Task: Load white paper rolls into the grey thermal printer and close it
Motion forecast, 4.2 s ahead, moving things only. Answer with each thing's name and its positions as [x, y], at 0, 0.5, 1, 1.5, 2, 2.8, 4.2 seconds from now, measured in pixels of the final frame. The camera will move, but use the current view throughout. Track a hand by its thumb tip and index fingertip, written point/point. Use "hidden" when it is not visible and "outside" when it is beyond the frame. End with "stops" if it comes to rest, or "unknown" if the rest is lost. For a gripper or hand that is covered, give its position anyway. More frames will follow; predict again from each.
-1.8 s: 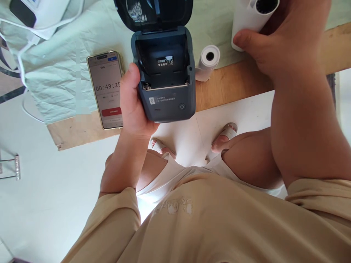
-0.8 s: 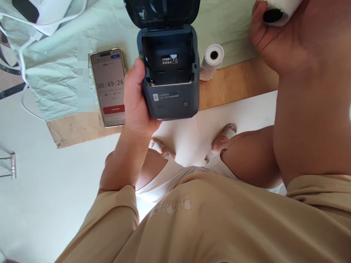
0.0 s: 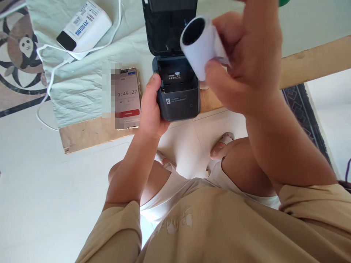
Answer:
grey thermal printer: [177, 82] [179, 74] [181, 75] [175, 80] [178, 86] [180, 86] [180, 80]
white paper roll with wide black core: [203, 47] [180, 71] [183, 86] [180, 100] [183, 106] [181, 105] [261, 23]
left hand: [153, 71]/[174, 75] [157, 70]/[171, 72] [177, 90]/[170, 75] [166, 86]/[165, 73] [173, 82]/[172, 71] [152, 73]/[172, 77] [155, 66]/[173, 71]
right hand: [215, 70]/[203, 15] [193, 71]/[185, 76] [203, 37]/[194, 2] [193, 74]/[174, 55] [192, 85]/[177, 65] [202, 81]/[187, 63] outside/[223, 13]

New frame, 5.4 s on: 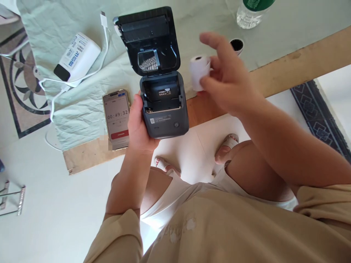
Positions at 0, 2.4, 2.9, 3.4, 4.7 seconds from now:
grey thermal printer: [162, 96] hidden [166, 98] [166, 108] [174, 107]
white paper roll with narrow core: [200, 72] [153, 113] [166, 117] [165, 139] [175, 135]
right hand: [200, 83]/[193, 42] [166, 126]/[169, 129] [186, 65]/[176, 17] [173, 110]/[165, 85] [186, 96]/[175, 61]

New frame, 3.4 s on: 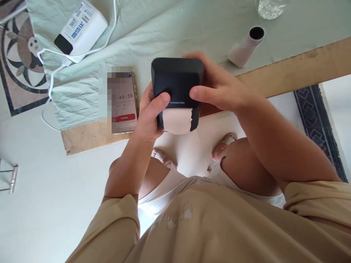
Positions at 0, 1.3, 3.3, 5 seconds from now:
grey thermal printer: [177, 93] [184, 94] [170, 80] [173, 88]
white paper roll with wide black core: [247, 47] hidden hidden [184, 70]
white paper roll with narrow core: [177, 121] [184, 119] [230, 28] hidden
left hand: [167, 90]/[173, 80] [155, 76]/[174, 75] [146, 72]/[167, 77] [157, 74]/[167, 68]
right hand: [186, 94]/[178, 68] [201, 80]/[195, 40] [225, 29]/[219, 24] [192, 79]/[182, 58]

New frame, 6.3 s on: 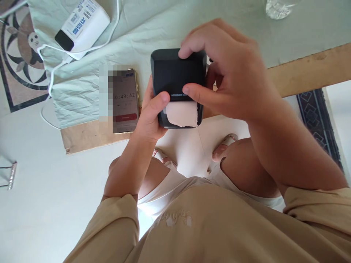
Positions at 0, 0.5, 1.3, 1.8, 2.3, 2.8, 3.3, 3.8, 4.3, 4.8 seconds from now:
grey thermal printer: [178, 86] [180, 85] [183, 87] [184, 87] [183, 88] [186, 79] [181, 79] [174, 76] stops
white paper roll with wide black core: [182, 113] [185, 112] [187, 112] [188, 111] [186, 112] [186, 90] outside [261, 29] [261, 35] [261, 35]
white paper roll with narrow core: [212, 63] [212, 63] [212, 63] [212, 63] [212, 63] [212, 63] [212, 63] [212, 63] [212, 63] [227, 48]
left hand: [170, 85]/[172, 69] [175, 86]/[172, 71] [180, 88]/[175, 71] [156, 73]/[175, 70] [156, 73]/[173, 73] [164, 71]/[181, 78] [152, 70]/[173, 73] [145, 66]/[171, 69] [150, 67]/[176, 68] [146, 67]/[173, 70]
right hand: [188, 88]/[182, 62] [189, 94]/[184, 67] [193, 93]/[188, 70] [197, 97]/[188, 67] [204, 97]/[187, 63] [204, 74]/[195, 76] [260, 38]/outside [243, 56]/[259, 35] [213, 76]/[210, 41] [222, 52]/[215, 39]

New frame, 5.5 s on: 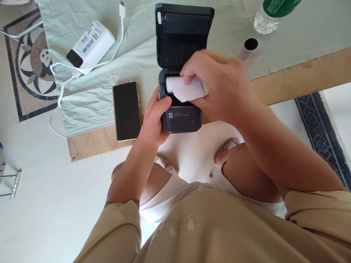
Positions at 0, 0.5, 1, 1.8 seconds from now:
grey thermal printer: [180, 96] [175, 89] [178, 92] [182, 98]
white paper roll with narrow core: [185, 88] [176, 100] [180, 104] [186, 121]
left hand: [170, 93]/[173, 86] [162, 93]/[172, 92] [174, 106]/[174, 90] [176, 97]/[174, 85]
right hand: [192, 88]/[186, 86] [186, 104]/[185, 115] [221, 46]/[204, 59] [190, 107]/[184, 73]

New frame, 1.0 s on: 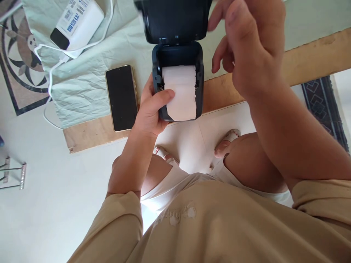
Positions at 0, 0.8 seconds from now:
grey thermal printer: [178, 72] [181, 79]
white paper roll with narrow core: [179, 88] [186, 108]
left hand: [173, 90]/[173, 72] [174, 78]/[173, 64]
right hand: [232, 1]/[208, 26] [190, 91]/[183, 49]

